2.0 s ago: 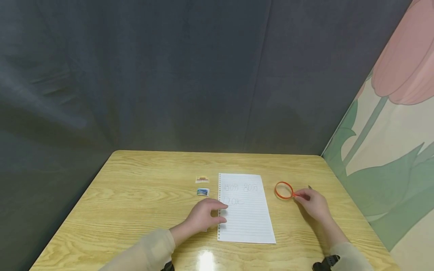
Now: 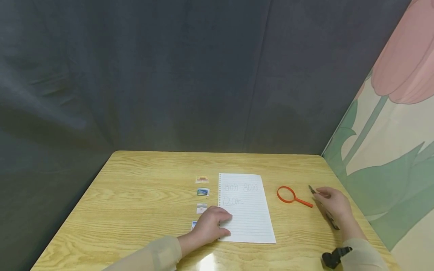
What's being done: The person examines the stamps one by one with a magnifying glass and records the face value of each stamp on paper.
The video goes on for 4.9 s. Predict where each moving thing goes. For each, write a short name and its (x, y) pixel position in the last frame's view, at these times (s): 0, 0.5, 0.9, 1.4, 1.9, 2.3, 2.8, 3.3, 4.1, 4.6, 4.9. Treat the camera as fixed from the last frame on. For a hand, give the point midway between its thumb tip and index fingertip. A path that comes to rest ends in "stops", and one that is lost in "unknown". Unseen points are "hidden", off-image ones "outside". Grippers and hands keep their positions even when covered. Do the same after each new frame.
black and clear pen: (324, 209) (324, 208) (324, 208) (324, 206) (312, 202) (296, 203) (291, 198) (280, 190) (271, 194) stops
right hand: (321, 192) (319, 192) (319, 194) (323, 192) (312, 185) (294, 186) (278, 188) (266, 192) (261, 198) stops

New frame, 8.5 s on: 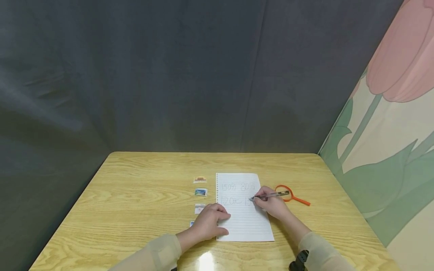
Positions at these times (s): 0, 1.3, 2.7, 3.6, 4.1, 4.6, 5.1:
black and clear pen: (270, 196) (277, 200) (279, 196) (280, 197) stops
right hand: (261, 200) (267, 205) (270, 199) (270, 201) stops

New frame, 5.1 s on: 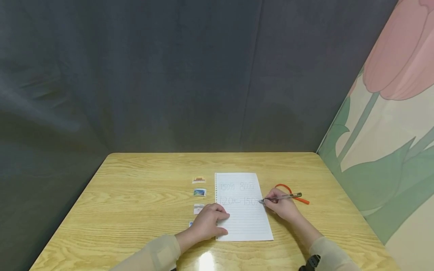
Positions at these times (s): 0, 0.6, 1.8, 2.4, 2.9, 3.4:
black and clear pen: (281, 197) (286, 200) (284, 206) (278, 209) (287, 208) (305, 206)
right hand: (271, 202) (275, 204) (274, 197) (277, 192) (283, 192) (298, 191)

